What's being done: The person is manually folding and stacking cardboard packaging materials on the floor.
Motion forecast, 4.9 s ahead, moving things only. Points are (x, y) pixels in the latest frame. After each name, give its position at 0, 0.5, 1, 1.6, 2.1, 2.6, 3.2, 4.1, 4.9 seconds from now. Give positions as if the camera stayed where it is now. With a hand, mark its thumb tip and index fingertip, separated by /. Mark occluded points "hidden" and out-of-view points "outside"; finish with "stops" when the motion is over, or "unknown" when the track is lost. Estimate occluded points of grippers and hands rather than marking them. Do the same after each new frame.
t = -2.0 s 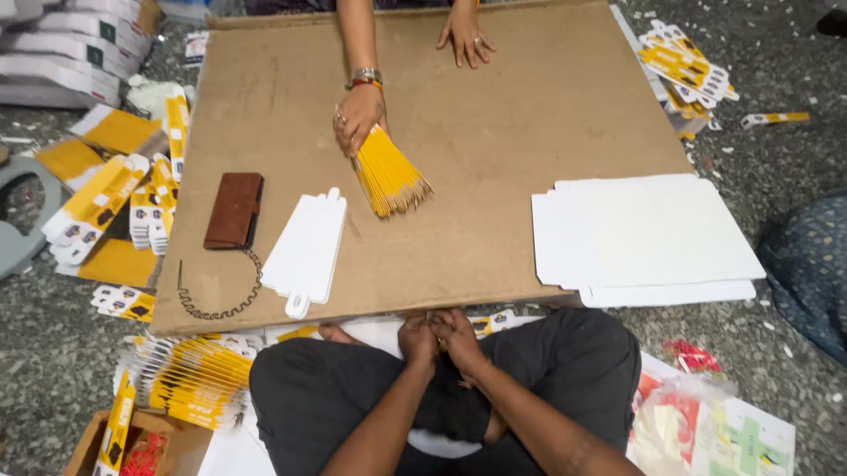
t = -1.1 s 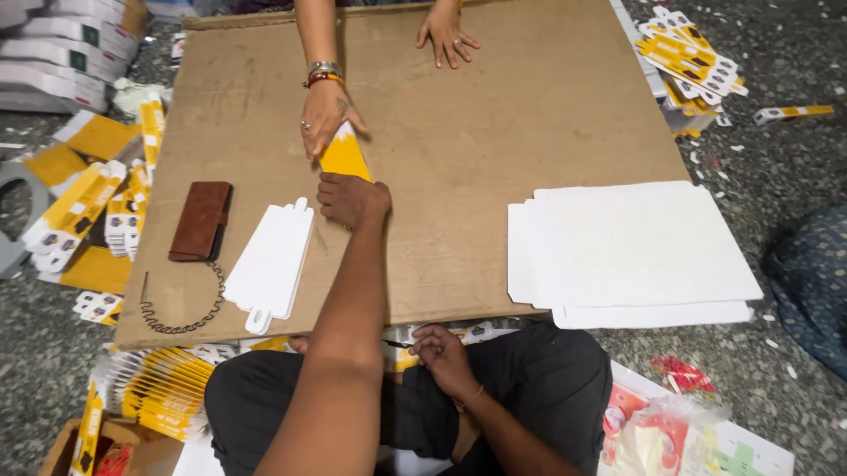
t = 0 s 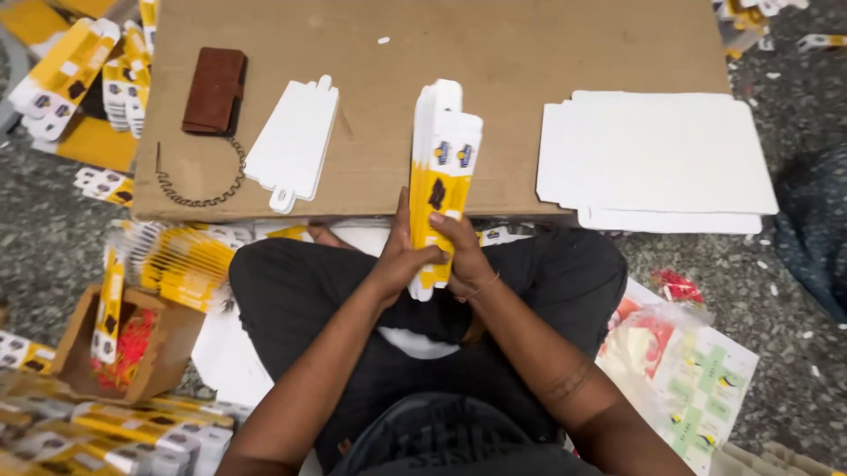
bundle of yellow and white flat cartons: (441, 188) (488, 143) (406, 140) (438, 148) (436, 148) (439, 157) (451, 150) (447, 146) (447, 144)
left hand: (437, 254)/(419, 189) (380, 247)/(391, 229) (388, 186)/(354, 102) (412, 196)/(396, 101) (408, 193)/(389, 110) (410, 196)/(395, 117) (420, 199)/(412, 128) (418, 194)/(400, 113) (419, 192)/(399, 115)
right hand: (432, 216)/(425, 199) (520, 153)/(464, 136) (427, 185)/(430, 118) (447, 146)/(472, 92) (458, 162)/(464, 110) (452, 115)/(460, 91) (521, 98)/(478, 90) (485, 151)/(492, 120) (507, 144)/(509, 129)

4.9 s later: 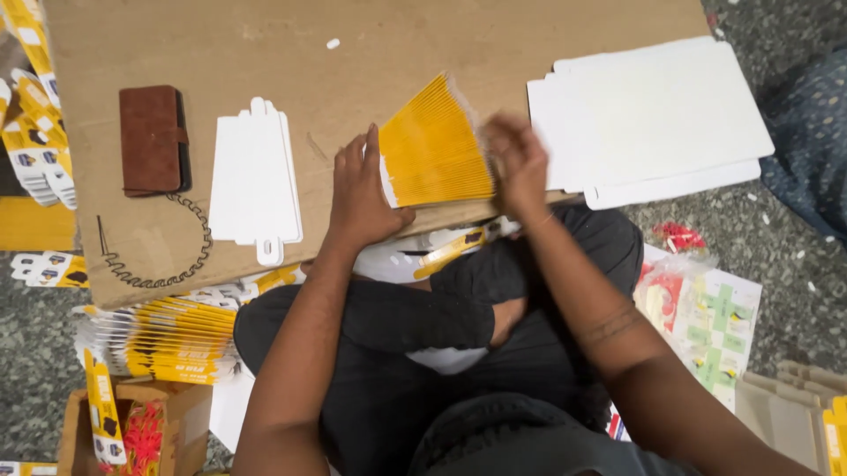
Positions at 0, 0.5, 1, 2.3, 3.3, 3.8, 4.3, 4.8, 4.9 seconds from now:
bundle of yellow and white flat cartons: (431, 149) (446, 159) (435, 151) (423, 152) (410, 152) (395, 146) (394, 179) (373, 137) (399, 124)
left hand: (410, 211)/(369, 127) (418, 214)/(397, 140) (408, 205)/(377, 125) (389, 213)/(368, 131) (379, 226)/(364, 145) (379, 222)/(345, 133) (378, 221)/(360, 147) (377, 207)/(375, 115) (369, 195)/(364, 115)
right hand: (500, 138)/(497, 119) (493, 86)/(467, 58) (501, 108)/(488, 88) (463, 154)/(468, 155) (429, 187)/(418, 159) (422, 168)/(419, 159) (420, 161)/(429, 168) (361, 203)/(350, 165) (393, 156)/(390, 108)

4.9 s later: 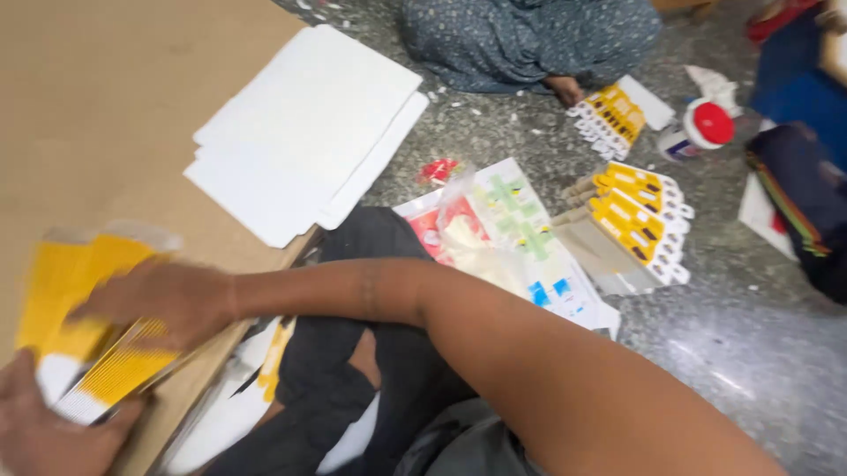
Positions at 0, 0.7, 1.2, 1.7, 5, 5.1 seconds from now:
bundle of yellow and white flat cartons: (99, 317) (134, 324) (107, 329) (126, 347) hidden hidden
left hand: (148, 393)/(49, 346) (158, 382)/(45, 353) (145, 386)/(21, 359) (151, 389)/outside unknown
right hand: (120, 351)/(63, 321) (167, 320)/(126, 275) (69, 357)/(16, 282) (148, 320)/(96, 289) (333, 281)/(333, 281) (366, 215)/(366, 218)

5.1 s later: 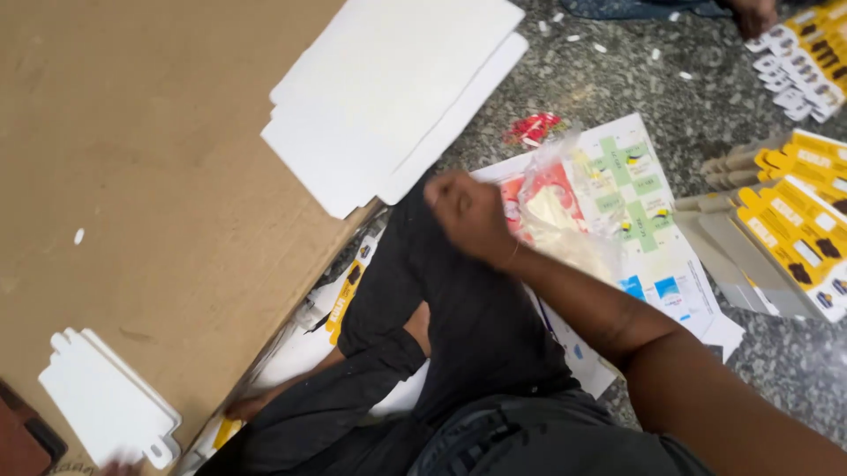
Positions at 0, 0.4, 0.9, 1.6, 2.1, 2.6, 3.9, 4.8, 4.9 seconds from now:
batch of white die-cut cardboard sheets: (390, 86) (390, 86) (390, 86) (354, 105) (354, 107) (336, 106) (259, 266) (282, 263) (284, 259)
left hand: (187, 424)/(181, 416) (271, 211)/(258, 186) (306, 206)/(255, 163) (333, 186)/(286, 140) (340, 189)/(288, 138) (336, 191)/(302, 155) (276, 285)/(186, 221) (293, 290)/(194, 242) (294, 286)/(196, 237)
right hand: (430, 201)/(431, 204) (408, 246)/(406, 241) (432, 230)/(418, 214) (447, 124)/(449, 123) (441, 135)/(446, 132) (420, 152)/(419, 131) (332, 268)/(342, 230) (341, 265)/(344, 241) (343, 268)/(342, 243)

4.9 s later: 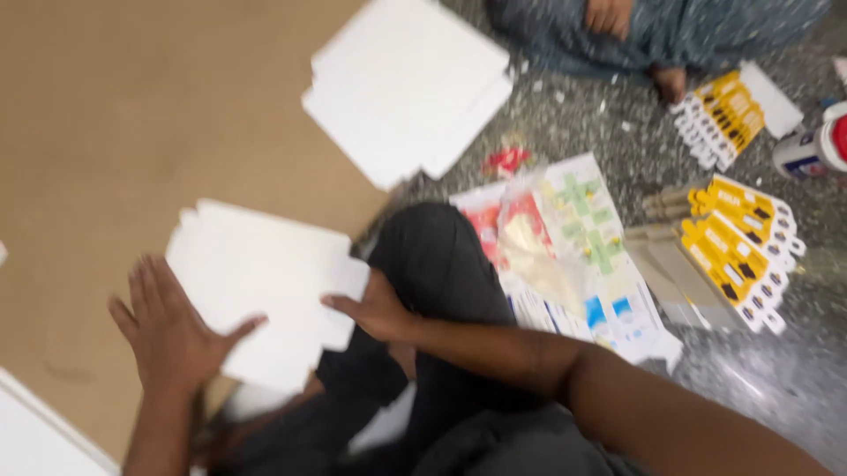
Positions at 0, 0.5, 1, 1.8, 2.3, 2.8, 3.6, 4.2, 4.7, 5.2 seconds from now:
batch of white die-cut cardboard sheets: (262, 291) (260, 319) (235, 400) (33, 289) outside stops
batch of white die-cut cardboard sheets: (405, 87) (405, 87) (405, 87) (405, 87) (405, 87) (405, 87) (399, 126) (403, 119) (381, 134) (311, 231)
left hand: (265, 317)/(151, 259) (205, 324)/(93, 274) outside/(228, 469) unknown
right hand: (321, 299)/(320, 271) (319, 293)/(317, 261) (288, 302)/(269, 284) (263, 259)/(269, 236) (250, 290)/(246, 248) (463, 160)/(465, 159) (457, 131)/(467, 128) (449, 153)/(449, 148) (403, 172)/(431, 124) (358, 247)/(367, 194)

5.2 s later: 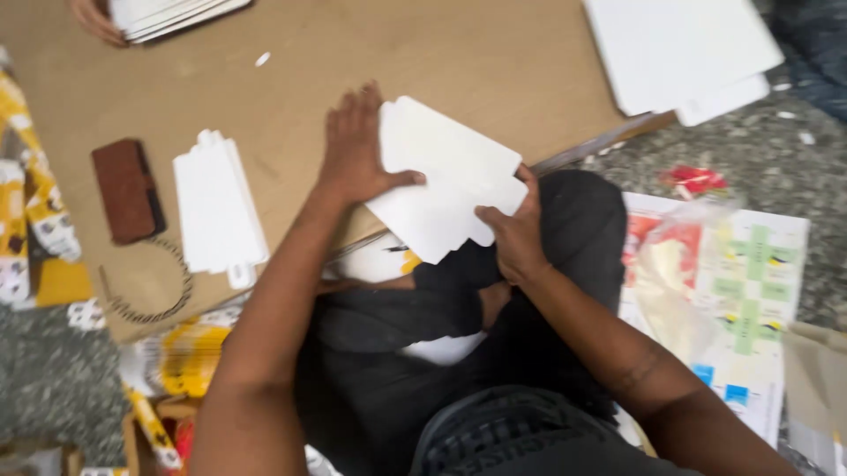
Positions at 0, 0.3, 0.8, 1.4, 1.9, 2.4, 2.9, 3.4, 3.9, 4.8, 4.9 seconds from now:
batch of white die-cut cardboard sheets: (443, 176) (443, 179) (447, 187) (433, 182) (439, 176) (430, 174) (430, 249) (425, 245) (175, 152) (152, 145) (160, 137)
left hand: (424, 180)/(367, 88) (431, 194)/(368, 107) (426, 198)/(365, 105) (413, 203)/(364, 113) (411, 204)/(356, 120) (409, 196)/(352, 121) (355, 294)/(365, 235) (363, 293)/(374, 261) (224, 173)/(209, 177) (195, 112)/(199, 121) (204, 109)/(223, 121)
right hand: (477, 210)/(508, 164) (493, 203)/(496, 180) (485, 201)/(493, 182) (481, 204)/(500, 184) (482, 200)/(491, 188) (473, 209)/(489, 185) (497, 226)/(487, 199) (504, 186)/(489, 180) (536, 177)/(553, 158) (543, 182)/(549, 166) (546, 182)/(554, 166)

